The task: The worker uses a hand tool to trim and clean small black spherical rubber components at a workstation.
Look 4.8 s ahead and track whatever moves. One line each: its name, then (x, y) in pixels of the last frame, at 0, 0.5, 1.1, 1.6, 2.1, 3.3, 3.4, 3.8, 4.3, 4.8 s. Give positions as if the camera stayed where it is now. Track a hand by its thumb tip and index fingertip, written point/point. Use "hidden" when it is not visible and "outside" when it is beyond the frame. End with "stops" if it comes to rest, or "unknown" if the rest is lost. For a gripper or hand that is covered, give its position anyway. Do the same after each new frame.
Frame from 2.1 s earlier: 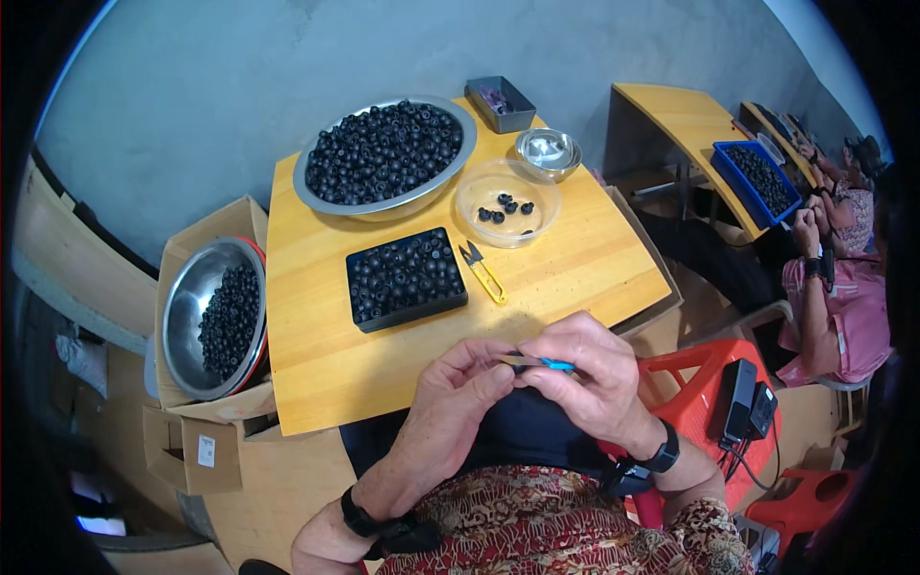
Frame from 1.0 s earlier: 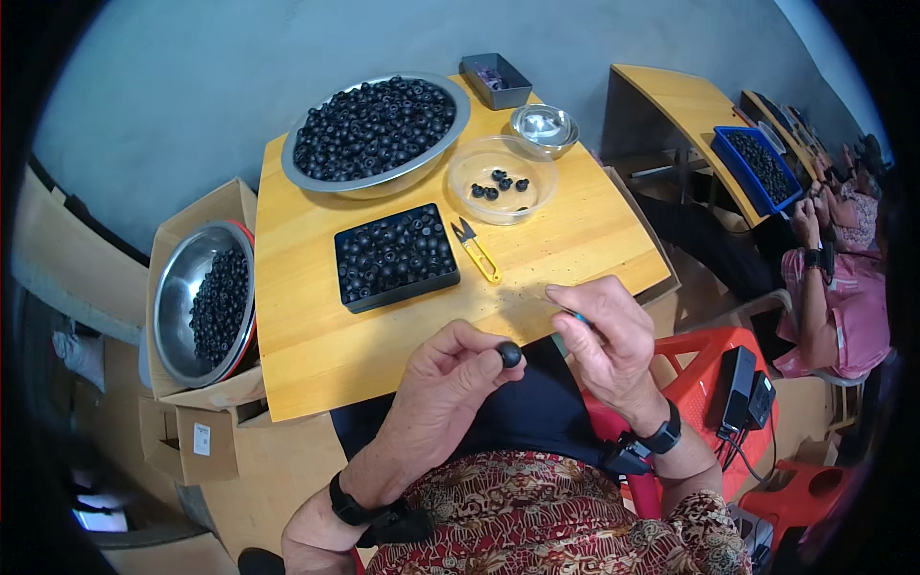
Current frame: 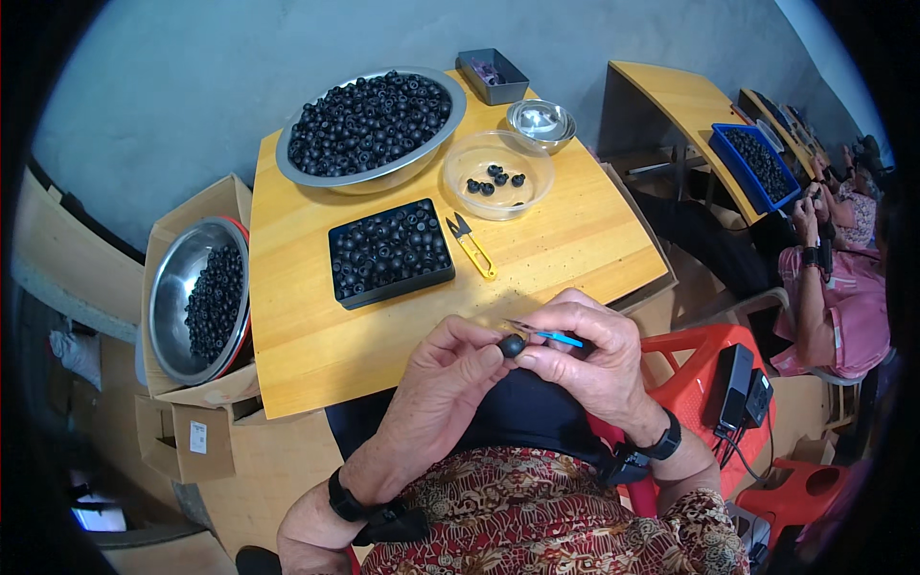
blue-handled trimming knife: (552, 336) (546, 347) (533, 362) (563, 346) (539, 355) (527, 354) (526, 347) (541, 362) (537, 364) (549, 354)
left hand: (491, 351)/(488, 338) (496, 353)/(502, 332) (499, 354)/(499, 331) (505, 355)/(508, 332) (502, 356)/(506, 333) (494, 351)/(495, 331) (496, 352)/(497, 333) (493, 353)/(498, 332) (494, 352)/(506, 334) (494, 350)/(506, 336)
right hand: (522, 361)/(523, 332) (521, 364)/(519, 334) (527, 367)/(517, 332) (544, 361)/(545, 318) (544, 362)/(539, 325) (545, 350)/(530, 313) (545, 345)/(532, 308) (527, 365)/(525, 330) (524, 364)/(518, 336) (519, 365)/(523, 337)

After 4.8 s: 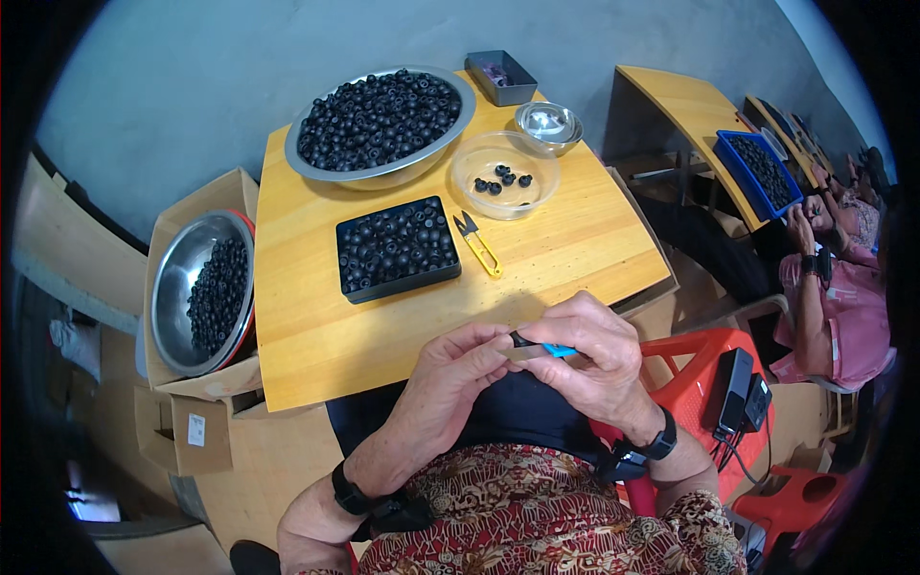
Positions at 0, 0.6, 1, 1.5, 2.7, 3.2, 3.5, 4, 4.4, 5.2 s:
blue-handled trimming knife: (553, 351) (537, 344) (534, 344) (530, 359) (543, 199) (555, 218) (507, 268) (529, 319) (544, 324) (564, 370)
black rubber ball component: (520, 341) (511, 334) (511, 331) (508, 333) hidden (521, 202) stops
black rubber ball component: hidden hidden hidden hidden hidden hidden (470, 273) (506, 309) (513, 315) (533, 342)
left hand: (499, 346)/(512, 332) (494, 343)/(502, 333) (494, 345)/(497, 333) (497, 336)/(507, 327) (436, 228)/(427, 218) (413, 234)/(413, 218) (460, 257)/(463, 240) (490, 300)/(489, 273) (496, 312)/(499, 295) (522, 350)/(528, 323)
right hand: (524, 361)/(529, 333) (514, 364)/(516, 328) (514, 354)/(520, 322) (527, 360)/(521, 326) (533, 201)/(536, 190) (541, 221)/(540, 209) (490, 275)/(484, 248) (504, 328)/(501, 296) (519, 335)/(521, 302) (545, 362)/(544, 332)

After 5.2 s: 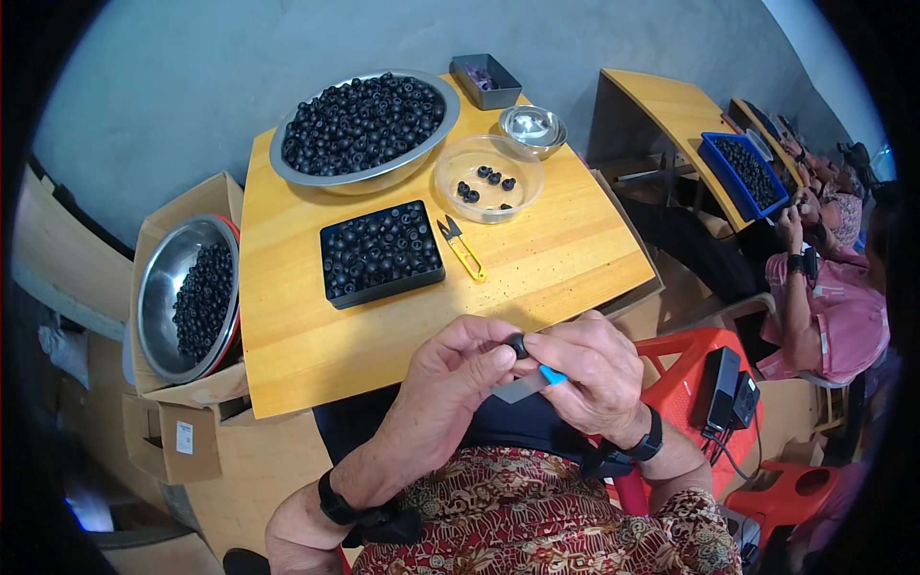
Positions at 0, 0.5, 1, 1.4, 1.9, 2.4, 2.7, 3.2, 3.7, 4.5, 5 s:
blue-handled trimming knife: (549, 374) (539, 364) (534, 360) (531, 368) (576, 309) (540, 372) (527, 375) (544, 366) (542, 375) (535, 333) (520, 187)
black rubber ball component: (517, 346) (509, 347) (509, 348) (512, 357) (510, 365) (511, 354) (506, 353) (516, 351) (518, 355) (512, 320) (511, 248)
left hand: (507, 355)/(513, 327) (492, 357)/(499, 334) (491, 361)/(503, 340) (500, 370)/(504, 353) (499, 370)/(501, 358) (496, 360)/(497, 350) (495, 363)/(499, 351) (500, 362)/(504, 345) (507, 368)/(514, 348) (488, 330)/(496, 313) (375, 241)/(374, 226)
right hand: (530, 365)/(529, 336) (532, 375)/(528, 337) (543, 366)/(534, 340) (542, 373)/(529, 350) (571, 325)/(578, 299) (521, 378)/(522, 343) (523, 378)/(515, 346) (524, 373)/(527, 343) (523, 378)/(523, 349) (516, 339)/(522, 308) (506, 189)/(513, 168)

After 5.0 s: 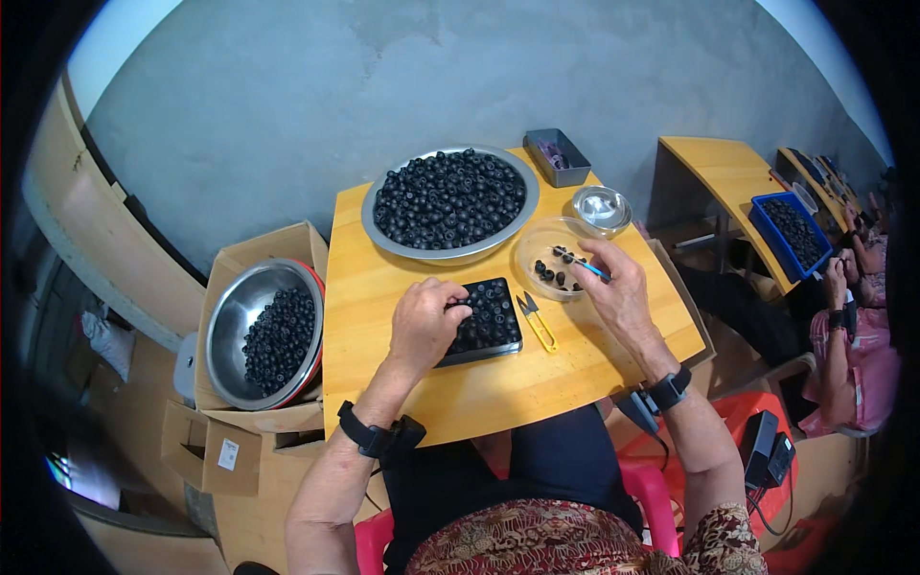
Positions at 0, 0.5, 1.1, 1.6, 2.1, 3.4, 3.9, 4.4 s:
blue-handled trimming knife: (589, 267) (600, 307) (574, 372) (585, 393) (587, 411) (603, 414) (607, 409) (607, 431)
black rubber ball component: (581, 323) (581, 273) stops
black rubber ball component: hidden hidden (545, 372) (559, 382) (568, 404) (575, 404) (576, 410) (587, 414)
left hand: (458, 308)/(458, 295) (456, 308)/(460, 295) (532, 377)/(536, 339) (552, 387)/(553, 366) (567, 404)/(569, 387) (565, 415)/(570, 394) (570, 416)/(566, 403) (571, 422)/(580, 406)
right hand: (577, 269)/(583, 249) (586, 312)/(585, 298) (547, 392)/(542, 358) (561, 403)/(565, 372) (567, 418)/(571, 385) (595, 425)/(602, 396) (599, 423)/(608, 393) (592, 434)/(596, 404)

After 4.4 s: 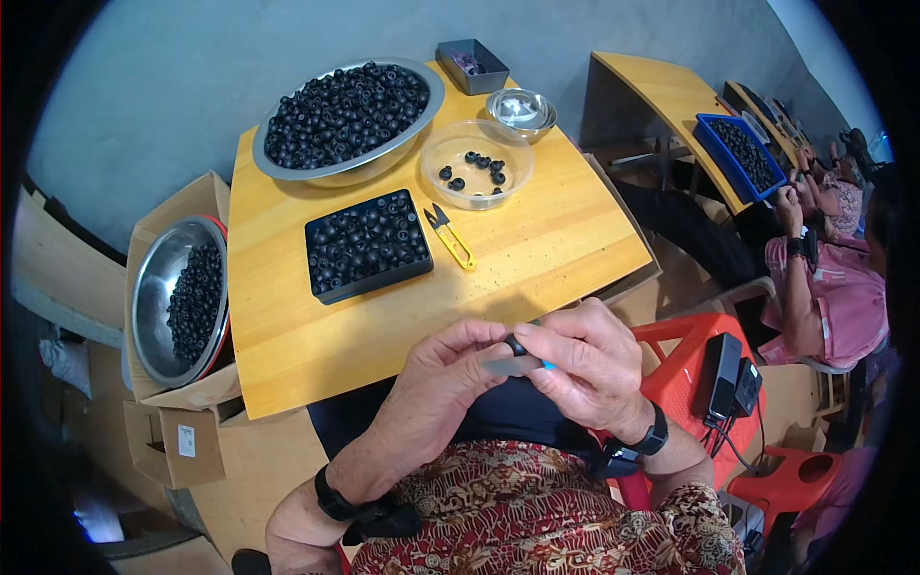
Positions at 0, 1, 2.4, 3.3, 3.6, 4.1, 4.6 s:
blue-handled trimming knife: (543, 364) (533, 351) (537, 367) (545, 337) (540, 337) (538, 331) (527, 340)
black rubber ball component: (516, 344) (509, 341) (504, 337) (513, 343) (504, 333) stops
right hand: (526, 368)/(524, 331) (532, 360)/(528, 321) (519, 362)/(515, 333) (525, 353)/(517, 325) (519, 351)/(515, 325) (521, 349)/(522, 314) (535, 352)/(531, 318)

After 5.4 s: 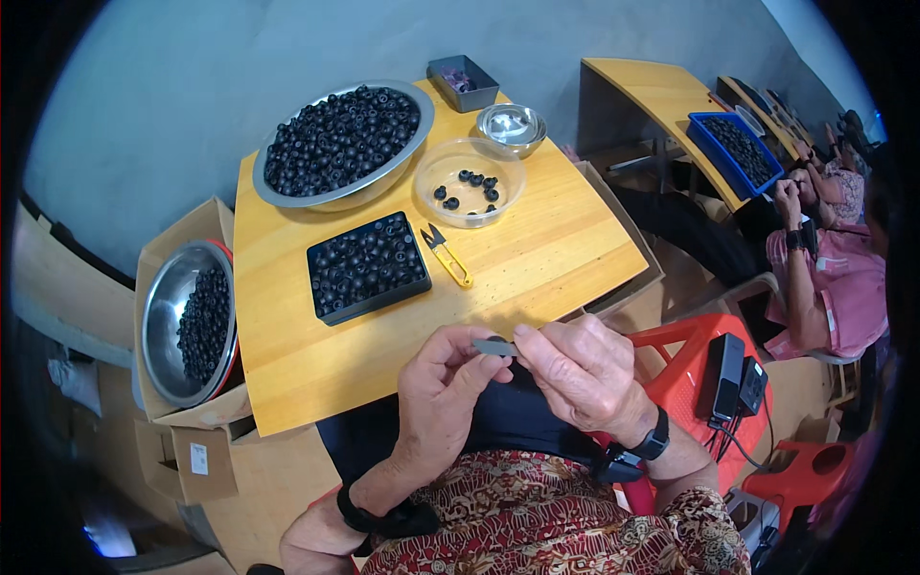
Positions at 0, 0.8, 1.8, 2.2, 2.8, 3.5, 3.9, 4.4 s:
blue-handled trimming knife: (519, 351) (540, 362) (523, 357) (499, 324) (498, 194) (495, 259) (497, 290) (505, 309)
black rubber ball component: (496, 344) (504, 349) (499, 340) (482, 317) hidden hidden hidden hidden
black rubber ball component: hidden hidden hidden hidden hidden (415, 257) (459, 290) (476, 306)
left hand: (497, 352)/(492, 336) (500, 367)/(499, 343) (487, 351)/(495, 334) (467, 326)/(476, 313) (368, 238)/(364, 231) (402, 257)/(405, 238) (452, 287)/(449, 258) (464, 317)/(471, 296)
right hand: (536, 357)/(523, 331) (517, 374)/(518, 335) (512, 360)/(509, 335) (486, 338)/(480, 305) (487, 200)/(490, 182) (474, 270)/(467, 247) (475, 305)/(467, 276) (491, 322)/(480, 293)

